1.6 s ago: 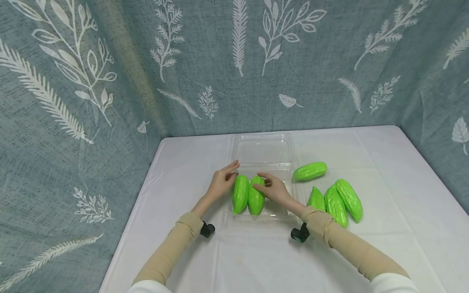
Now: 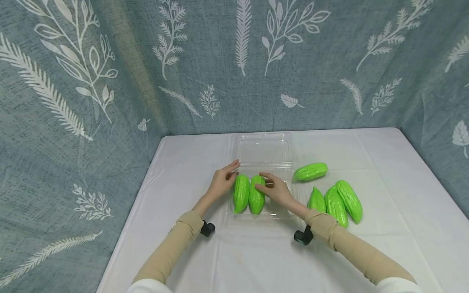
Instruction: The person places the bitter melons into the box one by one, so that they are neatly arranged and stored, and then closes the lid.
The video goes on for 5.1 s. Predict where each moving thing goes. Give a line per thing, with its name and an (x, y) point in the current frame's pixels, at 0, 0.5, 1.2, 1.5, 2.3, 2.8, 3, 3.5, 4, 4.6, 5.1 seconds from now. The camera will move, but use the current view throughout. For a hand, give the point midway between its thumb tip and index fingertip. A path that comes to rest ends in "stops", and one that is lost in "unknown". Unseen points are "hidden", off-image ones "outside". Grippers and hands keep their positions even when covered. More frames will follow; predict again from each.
right hand: (248, 178) (255, 176) (261, 169) (266, 170) (299, 156) (310, 152) (309, 154) (307, 159) (304, 161) stops

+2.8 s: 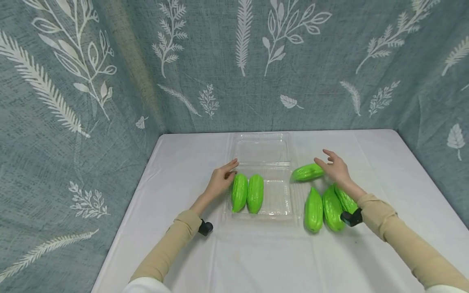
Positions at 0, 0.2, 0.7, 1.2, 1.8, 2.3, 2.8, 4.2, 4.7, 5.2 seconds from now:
green bitter melon: (308, 173) (308, 173) (308, 173) (309, 172) (309, 173) (309, 173) (309, 173) (324, 151) (327, 142) (325, 142)
right hand: (309, 154) (308, 155) (305, 161) (302, 163) (304, 164) (305, 165) (305, 165) (322, 143) (326, 136) (324, 135)

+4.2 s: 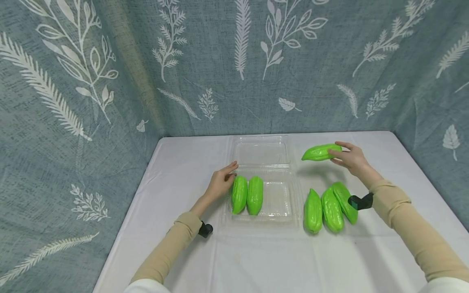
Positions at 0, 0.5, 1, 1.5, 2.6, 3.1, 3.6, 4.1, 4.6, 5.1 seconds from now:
green bitter melon: (322, 152) (325, 144) (323, 143) (313, 148) (292, 163) (283, 169) (278, 181) (274, 187) (273, 192) (272, 194)
right hand: (320, 145) (324, 137) (322, 137) (311, 140) (289, 154) (279, 159) (272, 168) (268, 173) (264, 177) (262, 180)

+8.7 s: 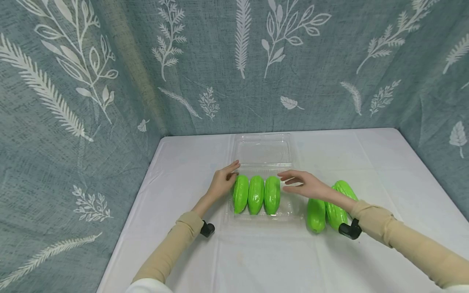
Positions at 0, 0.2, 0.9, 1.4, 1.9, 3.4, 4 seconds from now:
right hand: (271, 180) (274, 179) (293, 167) (309, 159) (319, 153) (322, 190) (324, 180)

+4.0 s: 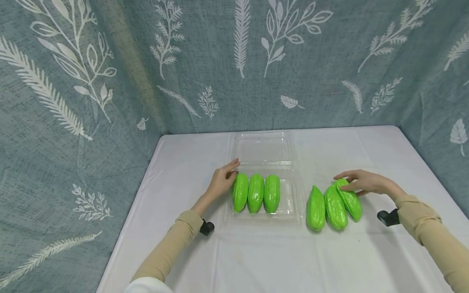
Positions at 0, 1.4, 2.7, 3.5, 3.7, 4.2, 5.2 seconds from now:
green bitter melon: (350, 199) (340, 220) (340, 209) (347, 200) (349, 198) (350, 194) (329, 192)
right hand: (324, 182) (320, 196) (326, 184) (335, 175) (338, 173) (340, 170) (323, 168)

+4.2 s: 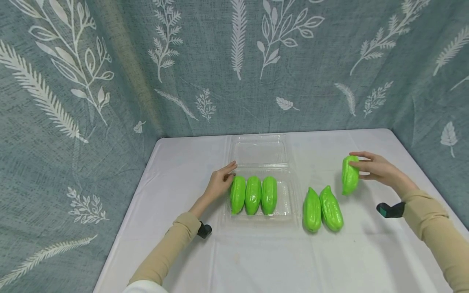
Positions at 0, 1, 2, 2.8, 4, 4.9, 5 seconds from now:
green bitter melon: (350, 175) (331, 175) (312, 175) (298, 177) (286, 186) (284, 193) (284, 193)
right hand: (335, 158) (320, 157) (305, 159) (292, 161) (277, 168) (270, 178) (270, 180)

